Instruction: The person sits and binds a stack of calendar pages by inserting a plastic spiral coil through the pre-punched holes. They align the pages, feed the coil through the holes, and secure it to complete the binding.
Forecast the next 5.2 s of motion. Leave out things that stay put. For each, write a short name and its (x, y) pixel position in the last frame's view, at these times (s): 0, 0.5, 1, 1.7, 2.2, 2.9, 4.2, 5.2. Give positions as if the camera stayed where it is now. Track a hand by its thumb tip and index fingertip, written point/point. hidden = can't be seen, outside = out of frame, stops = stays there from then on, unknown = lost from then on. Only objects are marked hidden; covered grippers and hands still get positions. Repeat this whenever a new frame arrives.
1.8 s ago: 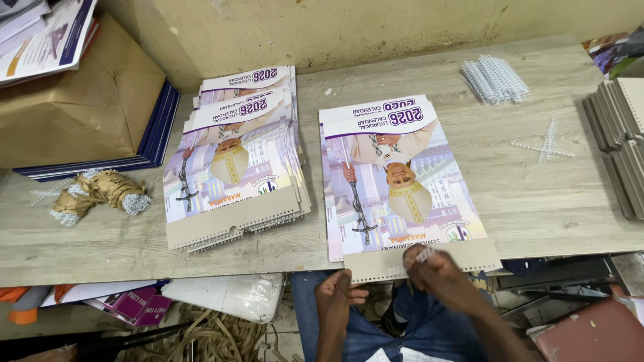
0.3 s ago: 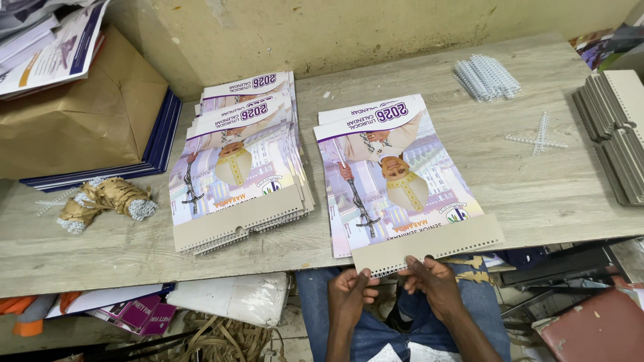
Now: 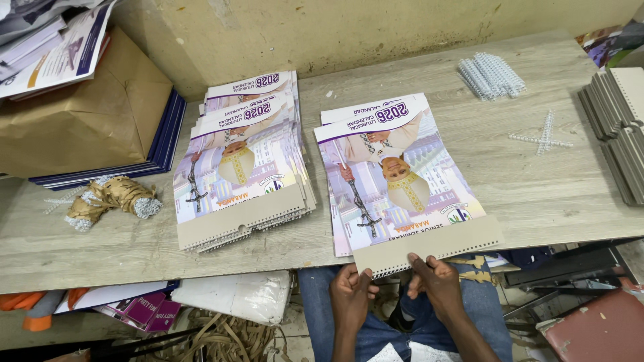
purple 2026 liturgical calendar: (401, 189) (404, 191) (396, 192) (393, 183) (394, 188) (394, 188) (391, 198) (389, 197)
grey punched cardboard strip: (428, 246) (433, 247) (429, 246) (414, 246) (416, 251) (416, 251) (407, 263) (402, 260)
white spiral binding coil: (390, 269) (394, 271) (394, 270) (378, 269) (374, 274) (374, 274) (368, 282) (364, 281)
white spiral binding coil: (546, 132) (546, 132) (546, 132) (550, 124) (520, 126) (470, 231) (446, 272) (443, 269)
left hand: (369, 269)/(370, 271) (370, 267)/(371, 263) (379, 271)/(367, 260) (367, 260)/(363, 259) (489, 185)/(468, 150) (439, 229)/(448, 230) (395, 267)/(408, 274) (411, 272)/(413, 278)
right hand: (411, 258)/(423, 258) (414, 254)/(416, 271) (414, 257)/(417, 275) (540, 149)/(544, 146) (525, 142)/(512, 138) (480, 234)/(475, 238) (423, 278)/(424, 289) (424, 274)/(440, 296)

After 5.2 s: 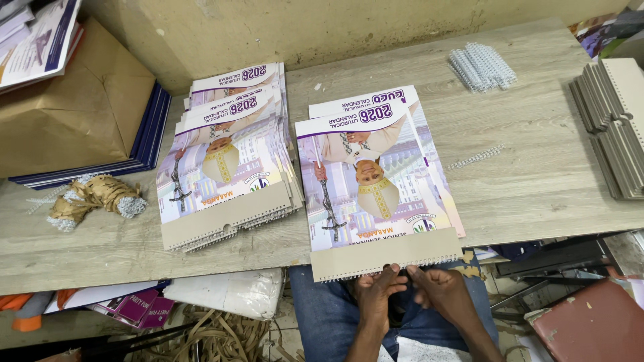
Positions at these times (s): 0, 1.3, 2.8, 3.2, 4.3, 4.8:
purple 2026 liturgical calendar: (374, 191) (373, 189) (296, 155) (213, 181) (220, 168) (220, 168)
purple 2026 liturgical calendar: hidden hidden (420, 171) (420, 171) (378, 167) (379, 170)
grey punched cardboard strip: (386, 255) (382, 255) (313, 250) (221, 224) (227, 216) (227, 216)
white spiral binding coil: (347, 277) (345, 274) (262, 282) (187, 252) (196, 239) (196, 239)
white spiral binding coil: (427, 263) (421, 265) (362, 259) (260, 224) (263, 218) (263, 218)
left hand: (396, 266)/(399, 272) (402, 262)/(402, 270) (265, 267)/(263, 295) (191, 237)/(187, 258) (418, 244)/(409, 228) (402, 225)/(393, 227)
right hand: (409, 268)/(425, 290) (439, 260)/(438, 266) (364, 255)/(353, 278) (254, 219)/(254, 232) (417, 273)/(405, 270) (425, 241)/(412, 238)

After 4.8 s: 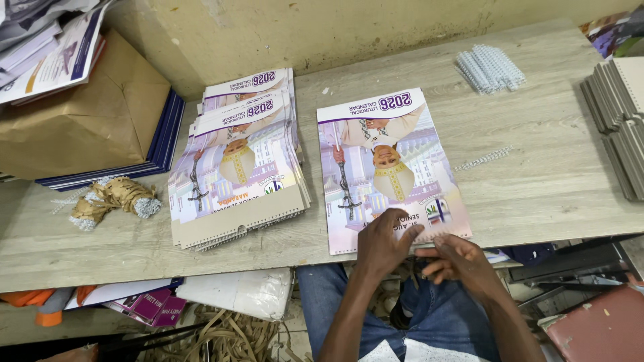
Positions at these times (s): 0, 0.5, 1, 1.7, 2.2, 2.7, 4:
purple 2026 liturgical calendar: (390, 171) (397, 191) (392, 199) (396, 195) (392, 185) (393, 184) (398, 188)
grey punched cardboard strip: hidden outside outside (416, 247) (414, 253) (417, 248) (419, 250)
white spiral binding coil: (485, 159) (485, 159) (485, 159) (485, 159) (485, 159) (474, 151) (540, 142)
left hand: (413, 226)/(404, 228) (348, 265)/(350, 262) (352, 272)/(350, 267) (348, 267)/(349, 262) stops
right hand: (437, 242)/(424, 240) (448, 260)/(440, 282) (643, 139)/outside (464, 263)/(451, 223) (460, 264)/(441, 227) (478, 151)/(472, 143) (538, 142)/(534, 134)

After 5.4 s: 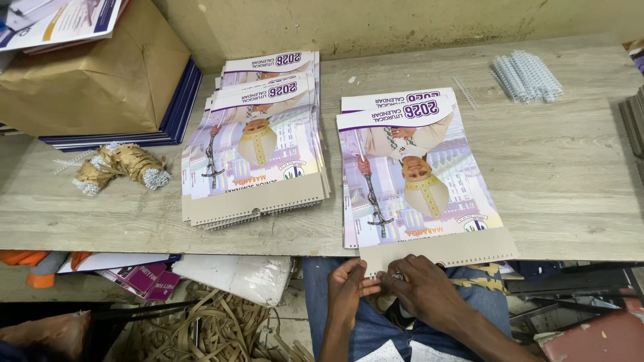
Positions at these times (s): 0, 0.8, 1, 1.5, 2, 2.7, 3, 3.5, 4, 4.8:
grey punched cardboard strip: (439, 251) (440, 252) (439, 251) (439, 251) (441, 251) (439, 247) (439, 249) (435, 254) (435, 256) (425, 261)
white spiral binding coil: (394, 276) (417, 292) (413, 285) (394, 283) (396, 280) (403, 269) (402, 269) (398, 272) (398, 274) (384, 277)
white spiral binding coil: (464, 93) (464, 93) (464, 93) (464, 93) (464, 93) (464, 93) (464, 93) (464, 93) (464, 93) (488, 100)
left hand: (364, 262)/(365, 258) (366, 262)/(367, 256) (365, 262)/(367, 256) (366, 262)/(371, 257) (367, 264)/(366, 257) (375, 268)/(371, 255) (380, 272)/(373, 258) (373, 267)/(370, 264) (384, 267)/(368, 265) (381, 268)/(375, 282)
right hand: (391, 285)/(381, 274) (392, 289)/(403, 292) (393, 291)/(389, 293) (383, 283)/(381, 274) (389, 279)/(388, 273) (398, 274)/(396, 276) (406, 267)/(401, 277) (417, 263)/(423, 268) (421, 263)/(411, 296) (497, 118)/(490, 102)

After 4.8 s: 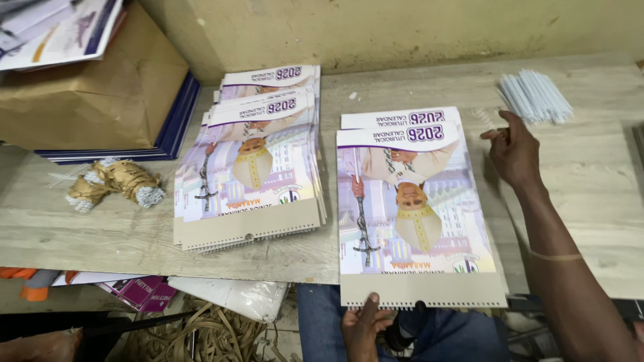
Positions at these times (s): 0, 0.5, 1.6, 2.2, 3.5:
purple 2026 liturgical calendar: (413, 211) (413, 216) (409, 215) (317, 165) (251, 177)
grey punched cardboard strip: (423, 290) (419, 291) (408, 290) (319, 267) (249, 221)
white spiral binding coil: (380, 305) (378, 306) (366, 302) (265, 288) (217, 244)
white spiral binding coil: (490, 123) (460, 305) (447, 307) (373, 283) (285, 225)
left hand: (376, 295)/(371, 309) (423, 294)/(427, 302) (428, 301)/(423, 309) (274, 274)/(272, 298) (427, 276)/(436, 267)
right hand: (500, 141)/(493, 124) (460, 318)/(445, 308) (466, 296)/(460, 304) (381, 273)/(366, 304) (419, 348)/(404, 346)

